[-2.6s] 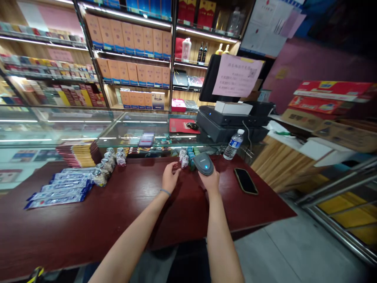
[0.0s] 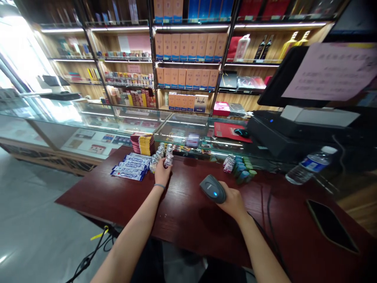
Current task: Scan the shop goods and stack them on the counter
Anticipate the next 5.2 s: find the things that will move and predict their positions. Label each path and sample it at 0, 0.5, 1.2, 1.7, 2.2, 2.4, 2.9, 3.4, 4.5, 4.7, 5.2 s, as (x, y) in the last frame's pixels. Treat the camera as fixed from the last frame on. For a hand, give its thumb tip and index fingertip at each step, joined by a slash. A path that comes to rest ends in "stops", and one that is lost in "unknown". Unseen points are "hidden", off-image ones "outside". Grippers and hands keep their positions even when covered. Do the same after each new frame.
gray handheld barcode scanner: (213, 189) (213, 189) (215, 188) (216, 188) (244, 180) (258, 181) (263, 182) (247, 180) (206, 194) (207, 193) (210, 191)
small clear candy bottle: (228, 165) (228, 165) (228, 165) (228, 165) (228, 165) (228, 165) (229, 164) (209, 166) (174, 162) (174, 162) (167, 162)
left hand: (172, 165)/(168, 159) (170, 167)/(165, 159) (170, 162)/(165, 155) (169, 161)/(165, 152) (207, 171)/(206, 164) (223, 171)/(221, 163) (232, 170)/(227, 161) (211, 172)/(208, 163) (173, 165)/(174, 160) (172, 164)/(171, 159) (169, 168)/(165, 161)
right hand: (218, 195)/(215, 185) (217, 194)/(216, 184) (220, 195)/(218, 184) (220, 194)/(218, 183) (241, 185)/(246, 180) (253, 186)/(259, 181) (257, 185)/(264, 184) (244, 186)/(249, 182) (215, 202)/(210, 191) (215, 200)/(210, 187) (215, 196)/(212, 186)

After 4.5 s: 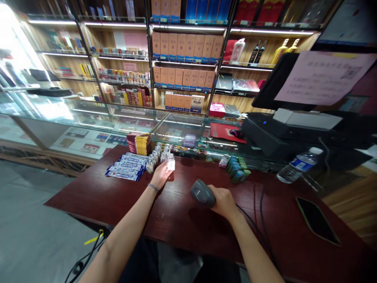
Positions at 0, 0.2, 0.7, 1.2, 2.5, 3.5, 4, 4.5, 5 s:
gray handheld barcode scanner: (203, 193) (204, 192) (206, 190) (207, 190) (248, 179) (237, 179) (205, 190) (199, 198) (201, 194)
small clear candy bottle: (171, 162) (171, 161) (164, 161) stops
small clear candy bottle: (224, 161) (224, 161) (224, 161) (224, 161) (224, 161) (205, 163) (172, 166) stops
left hand: (171, 164)/(171, 160) (170, 163)/(168, 158) (166, 168)/(162, 160) (164, 168)/(160, 160) (221, 164)/(220, 156) (208, 168)/(205, 161) (168, 167)/(172, 164) stops
right hand: (212, 200)/(206, 190) (211, 198)/(207, 186) (211, 195)/(208, 186) (211, 195)/(209, 185) (248, 185)/(251, 182) (238, 184)/(241, 180) (211, 195)/(210, 184) (206, 201)/(202, 192) (209, 197)/(205, 186)

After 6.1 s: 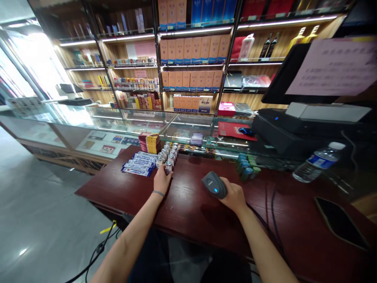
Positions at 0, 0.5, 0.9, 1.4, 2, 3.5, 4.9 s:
gray handheld barcode scanner: (214, 185) (213, 186) (213, 185) (214, 184) (258, 175) (227, 179) (220, 183)
blue mint tin: (247, 173) (247, 173) (247, 173) (247, 173) hidden (193, 160) (184, 152)
left hand: (171, 172)/(167, 166) (171, 171)/(166, 164) (171, 171)/(166, 161) (170, 167)/(164, 161) (226, 177)/(223, 167) (193, 160)/(193, 158) (188, 154)/(187, 150)
right hand: (219, 190)/(218, 179) (218, 189)/(217, 180) (218, 190)/(217, 180) (219, 189)/(218, 180) (256, 182)/(262, 178) (229, 185)/(231, 175) (224, 190)/(223, 181)

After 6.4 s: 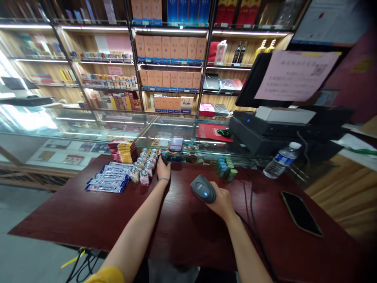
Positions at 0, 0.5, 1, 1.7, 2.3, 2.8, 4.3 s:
gray handheld barcode scanner: (203, 189) (241, 180) (255, 182) (249, 182) (201, 189) (195, 195) (200, 191)
blue mint tin: (223, 170) (223, 170) (225, 167) (221, 170) (170, 169) (170, 169) (162, 161)
left hand: (171, 163)/(163, 155) (203, 174)/(199, 165) (222, 173)/(224, 163) (219, 173)/(220, 170) (169, 165)/(170, 163) (168, 164)/(170, 162) (163, 164)/(161, 156)
right hand: (207, 196)/(206, 187) (238, 186)/(245, 183) (248, 188)/(256, 184) (245, 187)/(251, 185) (204, 197)/(204, 185) (201, 202)/(199, 192) (206, 199)/(203, 189)

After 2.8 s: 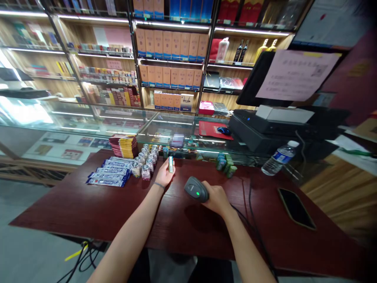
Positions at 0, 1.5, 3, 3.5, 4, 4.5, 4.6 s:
gray handheld barcode scanner: (196, 189) (200, 186) (256, 178) (258, 179) (234, 176) (194, 189) (194, 190)
blue mint tin: (171, 164) (163, 156) stops
green mint tin: (231, 171) (231, 171) (231, 171) (232, 171) (198, 166) (174, 164) (173, 163)
left hand: (169, 160)/(171, 158) (164, 160)/(162, 152) (222, 176)/(223, 165) (232, 175)/(235, 169) (196, 162)/(194, 156) (172, 159)/(176, 158) (172, 159)/(176, 158)
right hand: (201, 197)/(200, 187) (206, 193)/(204, 184) (250, 183)/(258, 180) (252, 184)/(260, 182) (231, 182)/(236, 179) (200, 197)/(197, 183) (199, 197)/(197, 186)

